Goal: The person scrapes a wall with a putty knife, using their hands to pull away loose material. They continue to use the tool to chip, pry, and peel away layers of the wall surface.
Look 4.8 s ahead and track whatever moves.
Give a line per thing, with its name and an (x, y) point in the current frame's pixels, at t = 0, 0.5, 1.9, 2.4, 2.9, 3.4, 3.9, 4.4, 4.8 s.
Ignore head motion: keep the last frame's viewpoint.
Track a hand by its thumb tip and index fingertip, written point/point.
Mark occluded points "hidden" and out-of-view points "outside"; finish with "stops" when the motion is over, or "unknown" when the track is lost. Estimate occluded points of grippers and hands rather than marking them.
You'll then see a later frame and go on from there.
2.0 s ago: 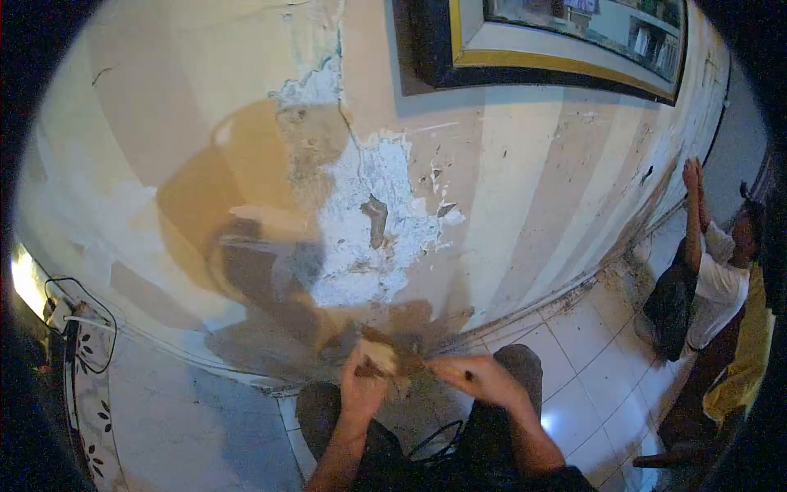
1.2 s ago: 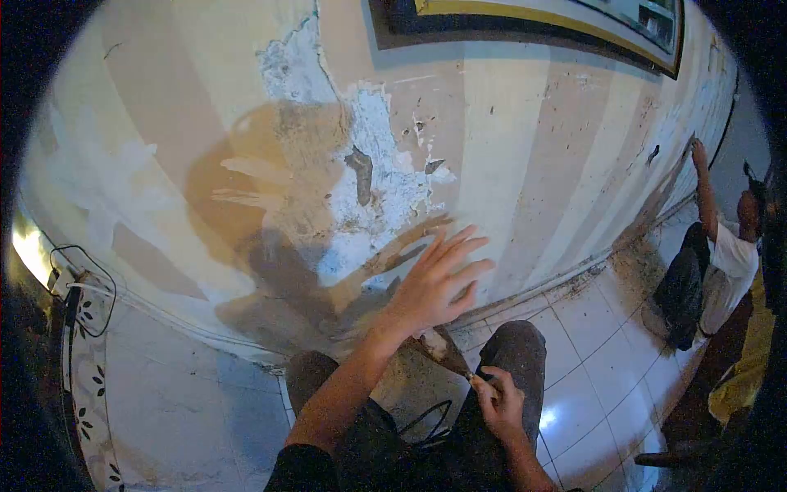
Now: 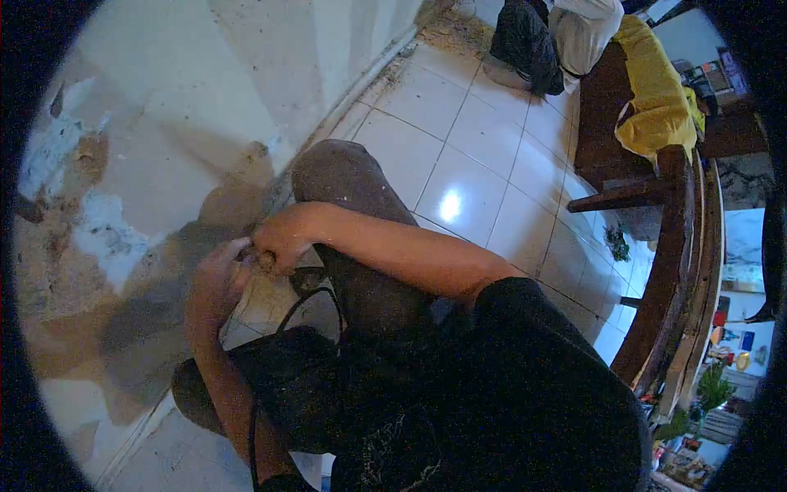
wide metal putty knife with wooden handle: (303, 278) (289, 284) (122, 279) (202, 259) (242, 266) (208, 257) (94, 240) (66, 241) (57, 230)
left hand: (248, 263)/(244, 242) (245, 256)/(240, 237) (153, 277)/(131, 256) (201, 272)/(194, 267) (234, 252)/(211, 236) (191, 299)/(169, 269) unknown
right hand: (276, 284)/(280, 267) (258, 269)/(262, 259) (144, 402)/(136, 388) (191, 246)/(194, 239) (255, 281)/(257, 276) (248, 252)/(228, 227) (116, 249)/(105, 212) (100, 240)/(89, 208) (91, 227)/(81, 195)

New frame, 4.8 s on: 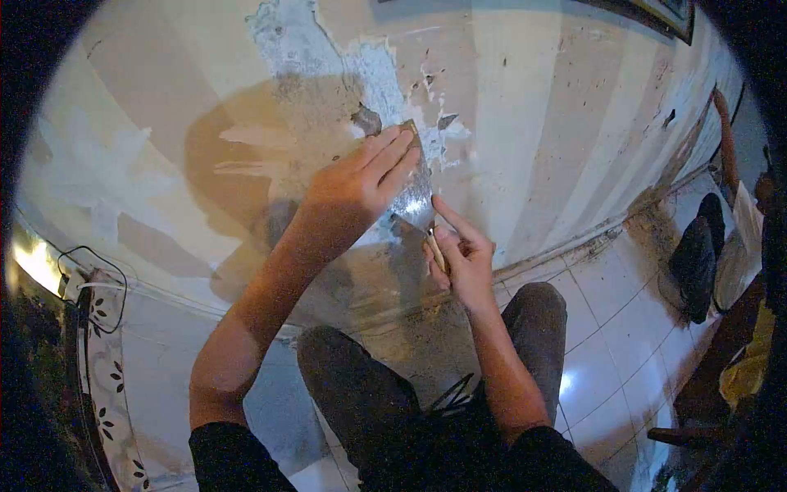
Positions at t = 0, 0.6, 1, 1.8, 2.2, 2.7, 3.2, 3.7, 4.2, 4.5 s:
wide metal putty knife with wooden handle: (416, 199) (412, 203) (409, 195) (405, 194) (411, 189) (406, 199) (416, 189) (411, 194) (462, 185) (546, 167)
left hand: (391, 181)/(412, 149) (384, 184)/(409, 154) (380, 169)/(410, 140) (370, 184)/(405, 153) (370, 176)/(405, 143) (368, 176)/(402, 144) (370, 165)/(406, 135) (375, 173)/(409, 141) (439, 198)/(457, 119) (420, 210)/(450, 166)
right hand: (437, 225)/(433, 197) (432, 232)/(428, 203) (429, 237)/(426, 203) (420, 256)/(426, 233) (432, 247)/(438, 221) (423, 249)/(427, 224) (432, 246)/(441, 218) (424, 248)/(430, 222) (506, 224)/(497, 218) (550, 221)/(539, 214)

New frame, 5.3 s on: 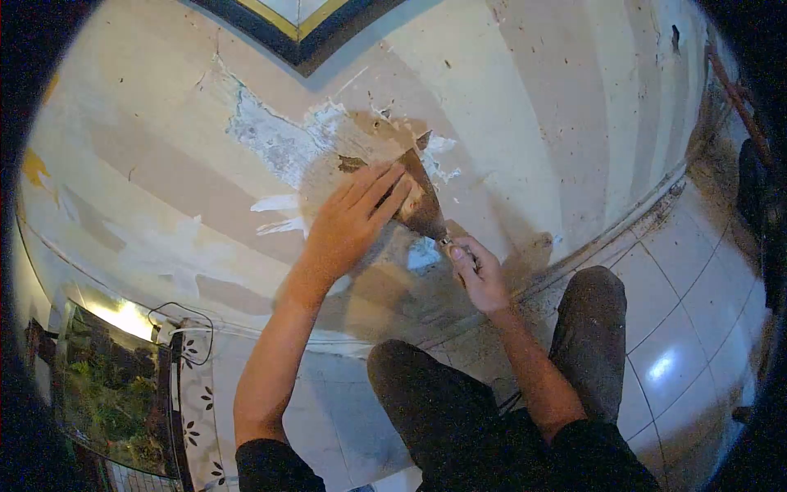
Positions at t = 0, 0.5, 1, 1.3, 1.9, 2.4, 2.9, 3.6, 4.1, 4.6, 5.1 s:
wide metal putty knife with wooden handle: (425, 212) (452, 206) (445, 211) (454, 212) (459, 213) (427, 211) (357, 251) (366, 201) (486, 197) (711, 98) (680, 60)
left hand: (384, 213)/(410, 183) (402, 231)/(418, 172) (406, 217)/(436, 189) (415, 207)/(440, 179) (425, 210)/(440, 182) (392, 208)/(412, 176) (411, 318)/(412, 299) (424, 322)/(429, 304) (422, 323)/(428, 307) (424, 320)/(430, 307) (430, 318)/(433, 305)
right hand: (451, 255)/(447, 248) (489, 240)/(485, 238) (476, 240)/(477, 231) (485, 238)/(485, 235) (491, 238)/(492, 229) (458, 238)/(458, 230) (420, 261)/(405, 236) (425, 227)/(407, 194) (521, 205)/(525, 176) (693, 102)/(685, 107) (679, 71)/(672, 78)

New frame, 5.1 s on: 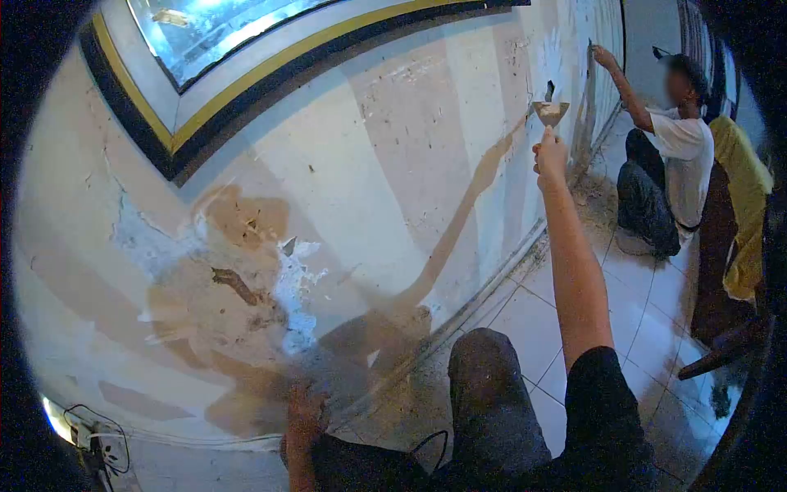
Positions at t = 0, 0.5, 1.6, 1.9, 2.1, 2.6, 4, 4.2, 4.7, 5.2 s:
wide metal putty knife with wooden handle: (550, 117) (561, 105) (548, 97) (554, 103) (565, 112) (546, 252) (553, 96) (552, 91) (558, 100) (553, 107)
right hand: (548, 128)/(540, 136) (558, 119)/(546, 131) (540, 115)/(536, 130) (553, 117)/(546, 134) (562, 130)/(556, 145) (549, 267)/(553, 270) (556, 108)/(557, 106) (554, 108)/(559, 101) (556, 125)/(562, 119) (563, 122)/(565, 117)

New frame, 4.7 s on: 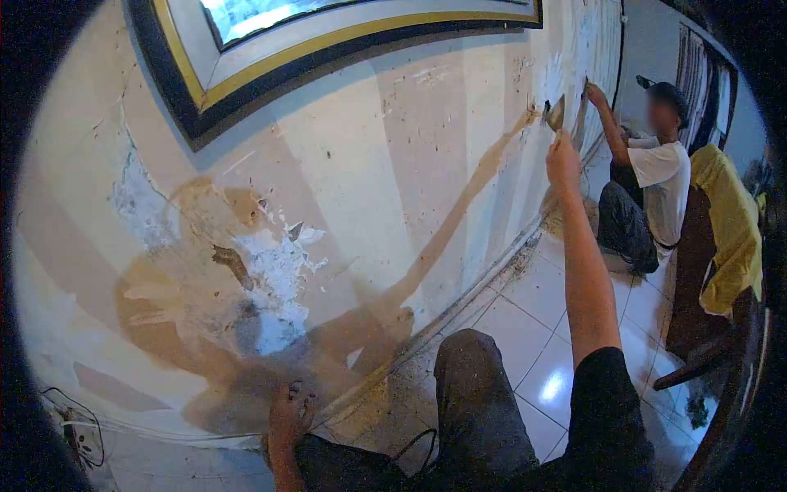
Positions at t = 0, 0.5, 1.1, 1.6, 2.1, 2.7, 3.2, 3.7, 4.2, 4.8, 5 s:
wide metal putty knife with wooden handle: (557, 119) (551, 125) (530, 139) (534, 126) (546, 117) (540, 130) (548, 122) (541, 128) (547, 216) (362, 292) (264, 294)
left hand: (309, 407)/(307, 394) (310, 405)/(308, 393) (310, 409)/(311, 393) (307, 409)/(306, 396) (309, 406)/(311, 396) (309, 405)/(309, 396) (311, 407)/(312, 392) (310, 404)/(309, 394) (307, 410)/(307, 399) (331, 377)/(333, 366) (284, 360)/(281, 330)
right hand: (553, 142)/(558, 136) (559, 140)/(560, 135) (533, 160)/(536, 149) (547, 125)/(549, 129) (561, 116)/(562, 121) (539, 145)/(544, 148) (561, 124)/(563, 129) (548, 144)/(554, 142) (568, 242)/(560, 240) (425, 342)/(423, 318) (334, 345)/(305, 311)

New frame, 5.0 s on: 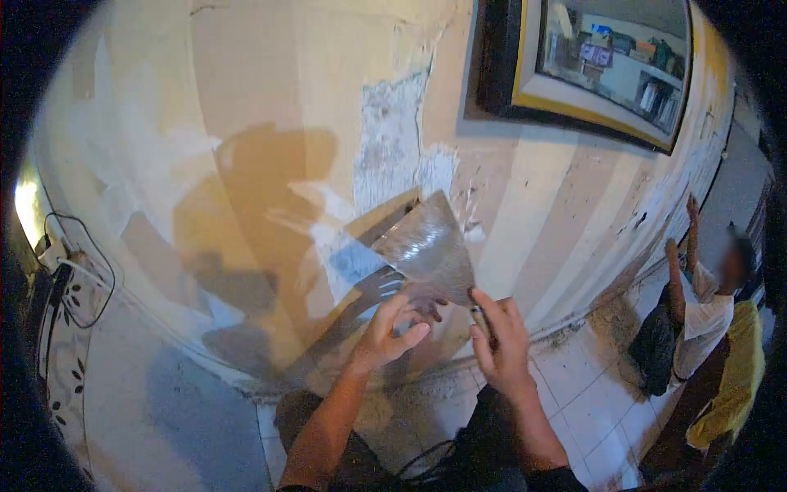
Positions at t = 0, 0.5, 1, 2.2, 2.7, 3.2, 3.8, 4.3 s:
wide metal putty knife with wooden handle: (439, 261) (411, 223) (401, 200) (398, 206) (394, 201) (394, 204) (401, 182) (399, 193)
left hand: (426, 324)/(435, 298) (419, 265)/(425, 254) (407, 237)/(410, 238) (401, 224)/(408, 217) (397, 218)/(402, 214) (397, 220)/(407, 217) (412, 199)/(418, 196) (398, 206)/(405, 205)
right hand: (476, 328)/(479, 291) (436, 300)/(442, 256) (427, 283)/(434, 242) (418, 295)/(429, 249) (419, 290)/(426, 239) (419, 297)/(429, 251) (429, 281)/(440, 227) (426, 288)/(430, 238)

